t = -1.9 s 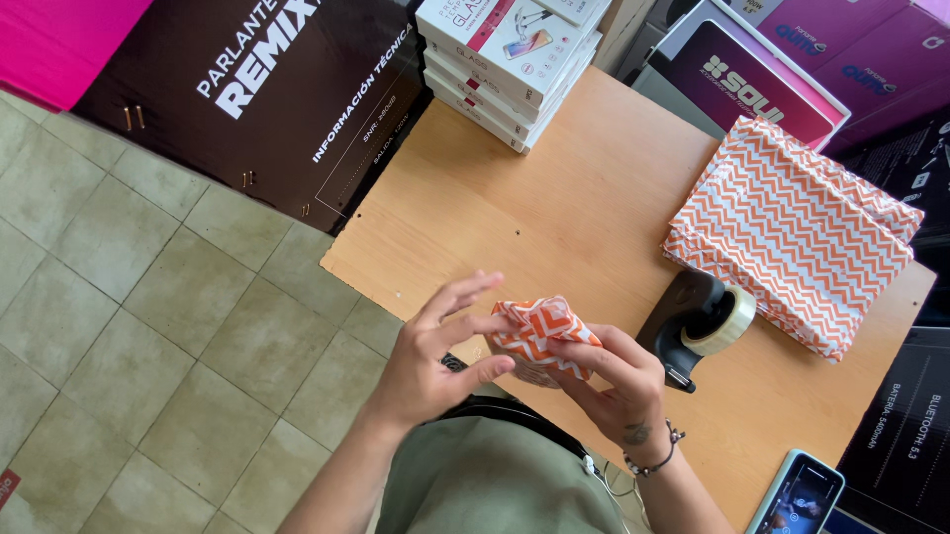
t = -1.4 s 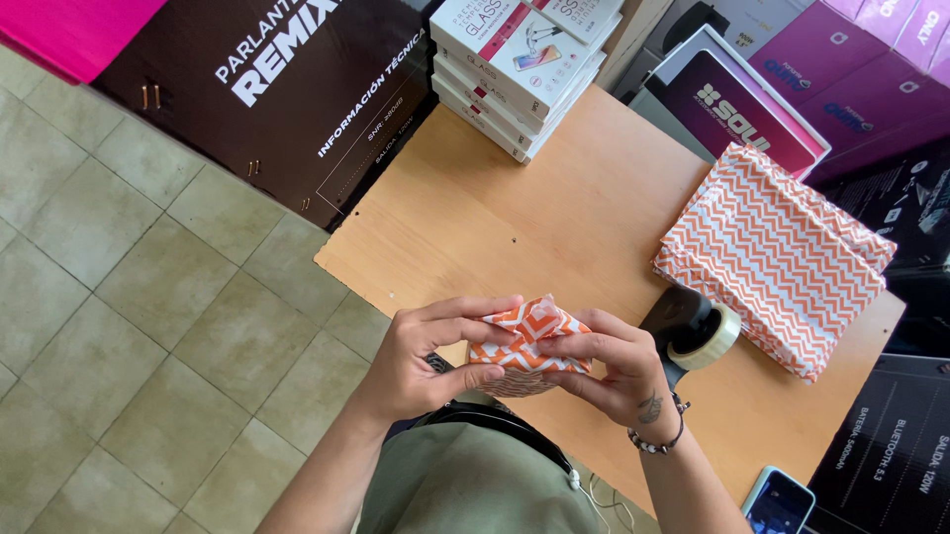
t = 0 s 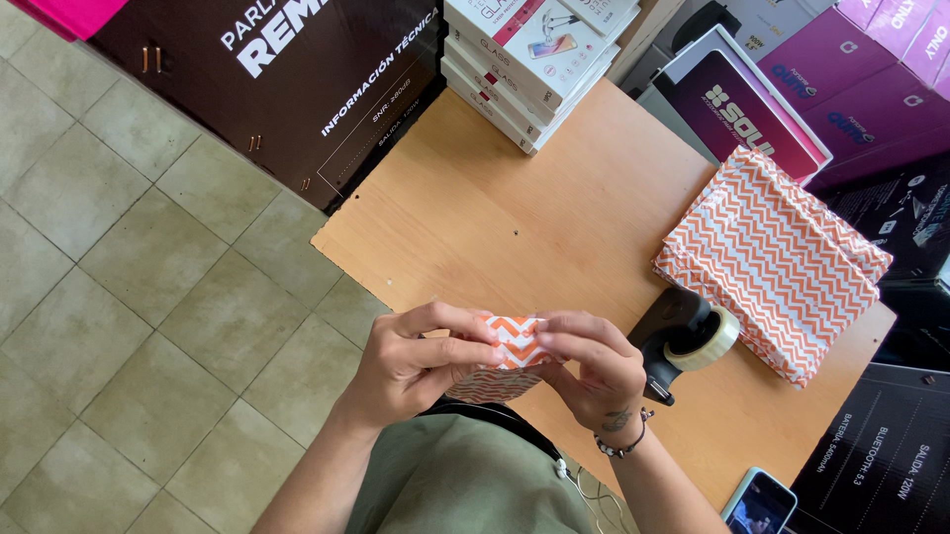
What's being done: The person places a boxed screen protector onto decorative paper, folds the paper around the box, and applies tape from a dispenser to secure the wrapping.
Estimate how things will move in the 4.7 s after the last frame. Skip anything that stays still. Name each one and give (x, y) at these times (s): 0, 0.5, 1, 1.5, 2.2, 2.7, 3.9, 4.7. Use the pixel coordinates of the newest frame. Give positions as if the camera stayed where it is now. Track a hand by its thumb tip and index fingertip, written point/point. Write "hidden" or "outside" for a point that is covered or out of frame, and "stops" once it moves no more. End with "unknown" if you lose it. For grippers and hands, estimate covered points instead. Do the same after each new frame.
box wrapped in orange chevron paper: (505, 353) (501, 354) (511, 356) (560, 371) (697, 525) (731, 527) (752, 516) (740, 491)
left hand: (487, 356)/(495, 359) (505, 368)/(499, 359) (499, 340)/(501, 297) (551, 365)/(558, 326) (662, 375)/(651, 373) (637, 386)/(634, 392) (659, 327)/(690, 280) (679, 333)/(692, 290)
right hand: (525, 365)/(546, 336) (535, 360)/(544, 357) (544, 369)/(549, 345) (601, 378)/(600, 366) outside outside outside (783, 525)/(795, 528)

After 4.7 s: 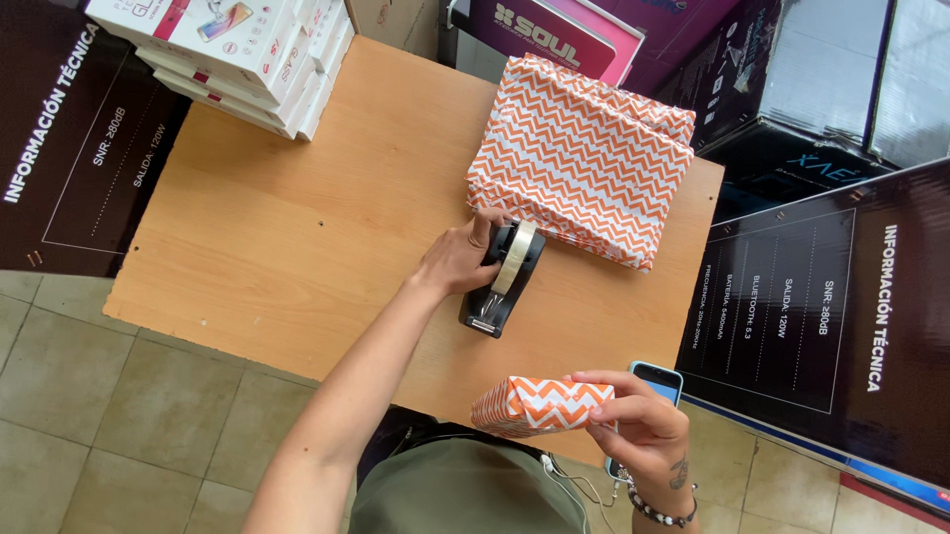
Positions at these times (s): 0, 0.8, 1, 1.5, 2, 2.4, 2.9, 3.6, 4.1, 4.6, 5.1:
box wrapped in orange chevron paper: (543, 405) (390, 363) (351, 354) (298, 340) (255, 284) (248, 284) (236, 280) (214, 305) (230, 312) (218, 312) (261, 308)
black tape dispenser: (503, 276) (192, 272) (158, 272) stops
left hand: (504, 266)/(498, 219) (182, 260)/(127, 241) (147, 255)/(97, 243) (117, 285)/(57, 251) (245, 329)/(208, 311) (236, 294)/(205, 300) (242, 287)/(198, 310) (218, 295)/(211, 294) (235, 325)/(209, 298) (222, 322)/(215, 261) (199, 283)/(197, 232)
right hand: (591, 422)/(593, 422) (443, 361)/(435, 359) (402, 347)/(394, 345) (342, 329)/(335, 328) (287, 295)/(280, 284) (283, 294)/(282, 279) (265, 295)/(261, 282) (262, 304)/(257, 291) (263, 316)/(256, 303) (249, 321)/(239, 309) (329, 278)/(342, 201)

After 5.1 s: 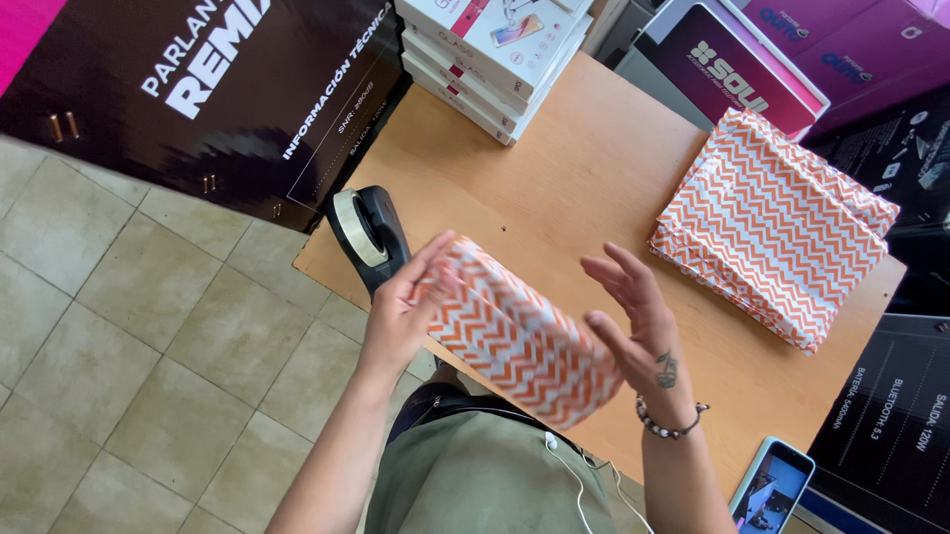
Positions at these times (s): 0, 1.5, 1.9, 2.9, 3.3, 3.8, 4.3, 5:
box wrapped in orange chevron paper: (520, 332) (541, 350) (529, 349) (525, 351) (545, 337) (559, 337) (554, 335) (541, 356)
left hand: (475, 296)/(464, 241) (550, 354)/(530, 340) (524, 341)/(513, 332) (528, 335)/(516, 327) (521, 317)/(507, 311) (528, 321)/(529, 311) (523, 326)/(534, 314) (519, 335)/(535, 314)
right hand: (584, 318)/(608, 246) (560, 358)/(590, 323) (567, 362)/(579, 359) (539, 373)/(532, 345) (554, 356)/(551, 336) (569, 351)/(565, 332) (567, 348)/(562, 328) (559, 367)/(551, 347)

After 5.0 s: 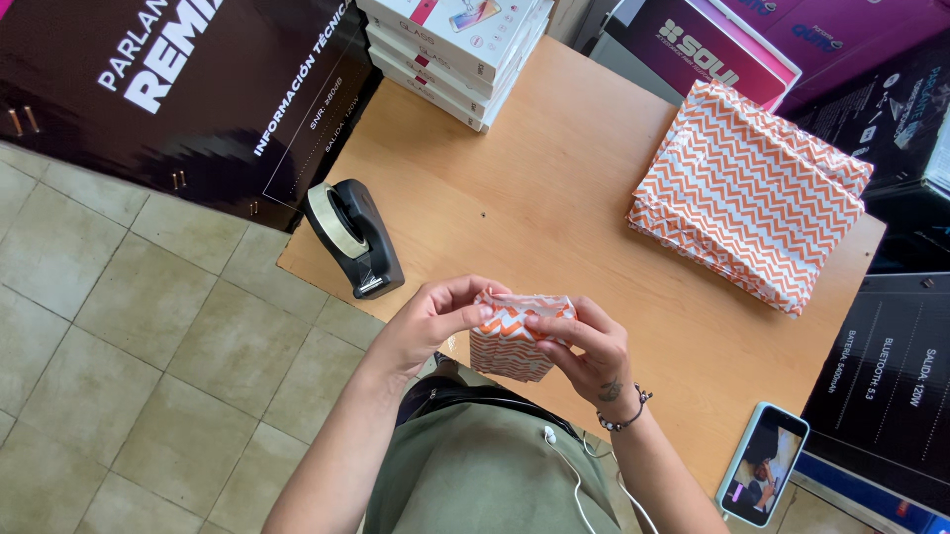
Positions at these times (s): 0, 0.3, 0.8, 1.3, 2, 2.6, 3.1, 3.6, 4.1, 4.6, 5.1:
box wrapped in orange chevron paper: (518, 331) (511, 331) (518, 327) (526, 324) (543, 327) (564, 328) (539, 320) (493, 325) stops
left hand: (494, 311)/(509, 290) (497, 302)/(505, 285) (495, 308)/(501, 295) (493, 304)/(504, 303) (521, 311)/(522, 296) (541, 311)/(547, 300) (505, 314)/(505, 306) (350, 274)/(352, 277) (354, 282)/(363, 289) (380, 294)/(378, 302) (377, 315)/(370, 326)
right hand: (537, 341)/(527, 322) (538, 329)/(531, 311) (529, 333)/(550, 290) (540, 329)/(558, 313) (589, 322)/(579, 309) (611, 324)/(603, 313) (581, 332)/(576, 322) (535, 335)/(533, 327) stops

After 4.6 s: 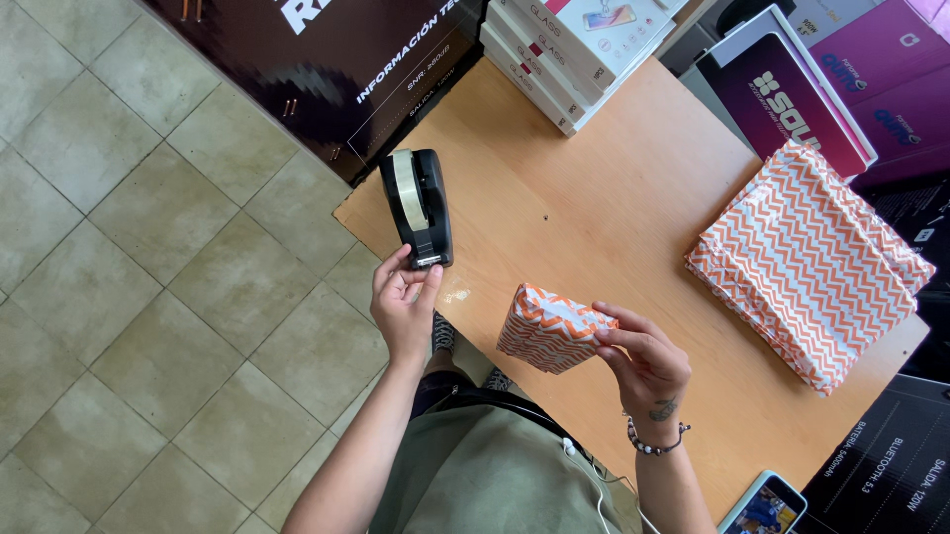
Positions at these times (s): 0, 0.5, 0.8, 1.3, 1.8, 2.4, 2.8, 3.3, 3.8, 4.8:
box wrapped in orange chevron paper: (554, 326) (554, 329) (558, 327) (575, 318) (580, 321) (565, 336) (568, 329) (564, 323) (558, 320) (556, 314)
left hand: (439, 269)/(432, 276) (435, 289)/(424, 297) (521, 324)/(475, 296) (532, 308)/(487, 304) (541, 315)/(488, 324) (541, 349)/(549, 320) (417, 247)/(393, 233) (428, 266)/(431, 275) (433, 269)/(428, 278) (566, 354)/(552, 368)
right hand: (596, 347)/(594, 337) (597, 351)/(597, 342) (586, 360)/(587, 350) (586, 366)/(582, 360) (598, 378)/(594, 373) (598, 372)/(599, 365) (605, 364)/(607, 359) (600, 362)/(606, 356) (597, 357)/(603, 353) (580, 358)/(583, 357)

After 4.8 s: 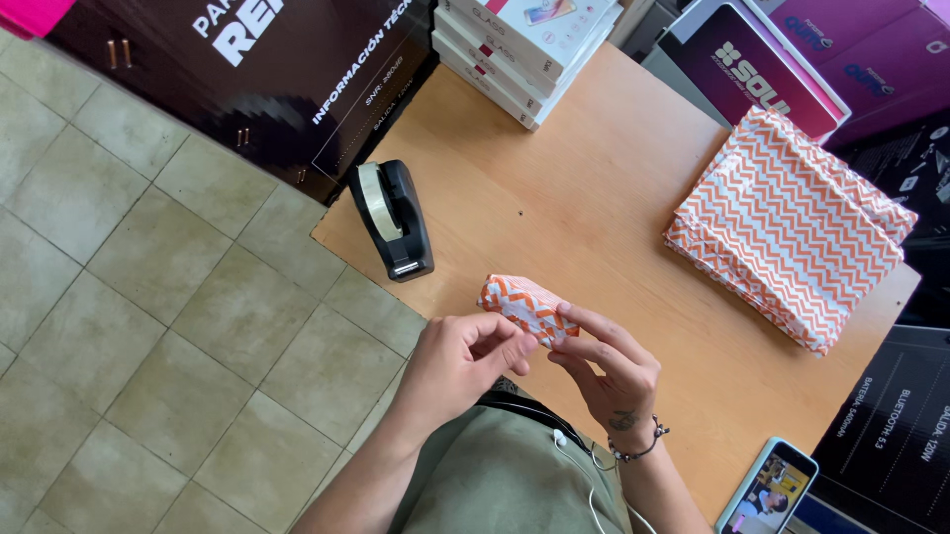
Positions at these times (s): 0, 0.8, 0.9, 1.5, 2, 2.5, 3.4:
box wrapped in orange chevron paper: (528, 309) (570, 297) (565, 298) (528, 342) (534, 290) (508, 308) hidden
left hand: (538, 346)/(527, 362) (552, 342)/(513, 379) (556, 346)/(508, 374) (560, 371)/(550, 360) (449, 298)/(472, 266) (386, 298)/(438, 261) unknown
right hand: (558, 349)/(560, 348) (567, 368)/(562, 370) (568, 374)/(564, 373) (556, 376)/(559, 374) (506, 413)/(536, 377) (620, 319)/(611, 288) outside

